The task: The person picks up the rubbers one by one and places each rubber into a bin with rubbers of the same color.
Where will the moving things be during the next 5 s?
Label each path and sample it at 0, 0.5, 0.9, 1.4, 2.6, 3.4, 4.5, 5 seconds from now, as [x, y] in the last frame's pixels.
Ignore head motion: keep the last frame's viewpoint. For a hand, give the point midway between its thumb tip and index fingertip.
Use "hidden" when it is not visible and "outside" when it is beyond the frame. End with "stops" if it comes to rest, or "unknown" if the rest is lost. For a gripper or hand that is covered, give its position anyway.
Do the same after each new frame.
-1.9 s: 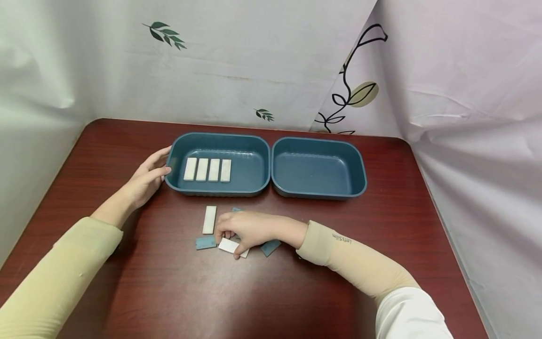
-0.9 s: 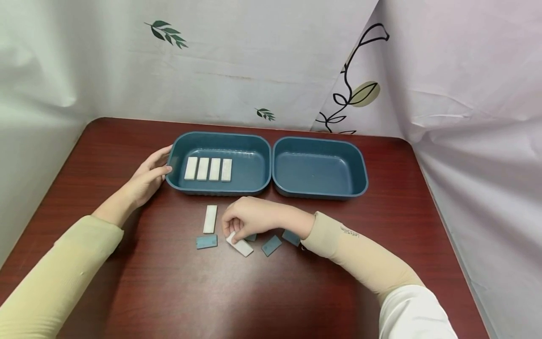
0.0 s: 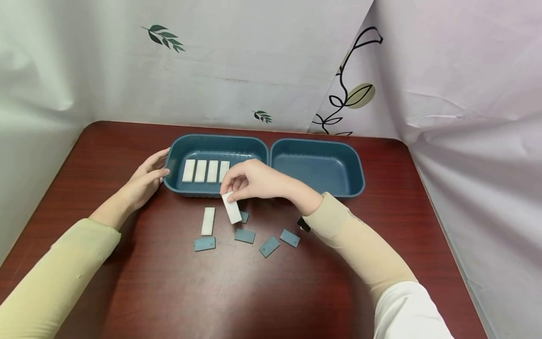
white rectangular rubber: [231, 207] [236, 188] [238, 177] [239, 170] stops
right hand: [220, 199] [226, 177] [230, 165] [233, 159] [230, 160] [231, 158] [231, 162] [230, 164]

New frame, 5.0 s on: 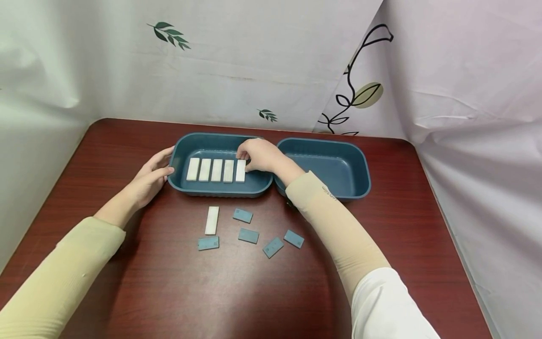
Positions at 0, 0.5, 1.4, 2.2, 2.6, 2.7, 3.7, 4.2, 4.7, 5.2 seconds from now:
right hand: [235, 164] [234, 165] [233, 162] [231, 159] [224, 162] [221, 165] [195, 196] [191, 210] [198, 221] [203, 227]

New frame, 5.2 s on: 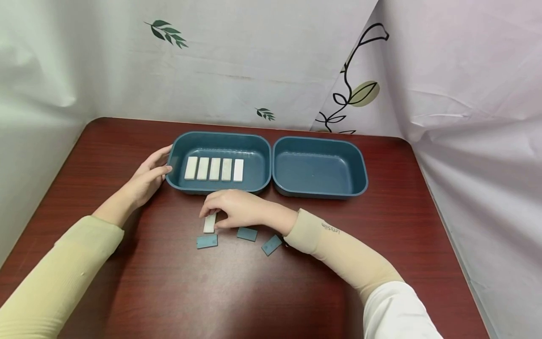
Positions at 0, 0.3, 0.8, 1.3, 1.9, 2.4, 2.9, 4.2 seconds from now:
off-white rectangular rubber: [210, 220] [210, 220] [210, 220] [209, 221] [209, 224] [209, 225] [204, 223] [220, 207]
right hand: [201, 225] [199, 226] [197, 227] [199, 227] [200, 230] [198, 231] [194, 228] [207, 205]

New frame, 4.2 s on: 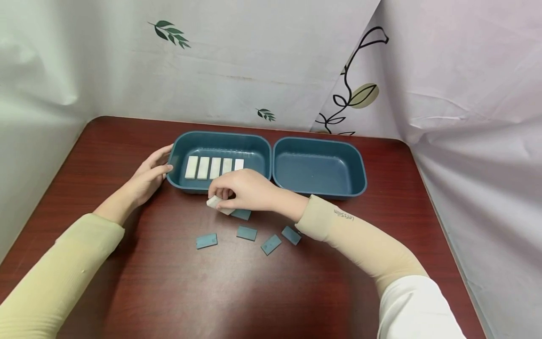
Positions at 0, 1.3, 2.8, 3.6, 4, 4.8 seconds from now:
off-white rectangular rubber: [220, 205] [246, 160] [252, 162] [249, 169] stops
right hand: [207, 204] [238, 153] [245, 154] stops

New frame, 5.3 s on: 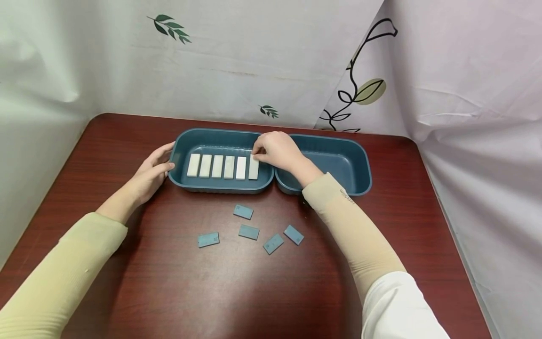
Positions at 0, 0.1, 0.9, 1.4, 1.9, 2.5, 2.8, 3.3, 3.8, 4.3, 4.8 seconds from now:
right hand: [248, 156] [248, 156] [248, 156] [250, 154] [258, 157] [296, 154] [323, 151] [358, 151] [370, 157] [366, 162] [361, 166]

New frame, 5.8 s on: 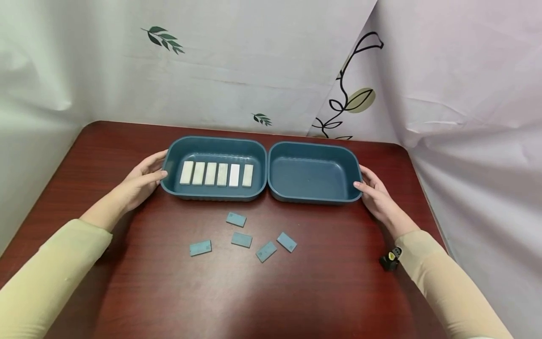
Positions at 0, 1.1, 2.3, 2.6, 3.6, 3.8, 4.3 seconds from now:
left hand: [162, 161] [149, 186] [190, 232] [200, 239] [203, 250] stops

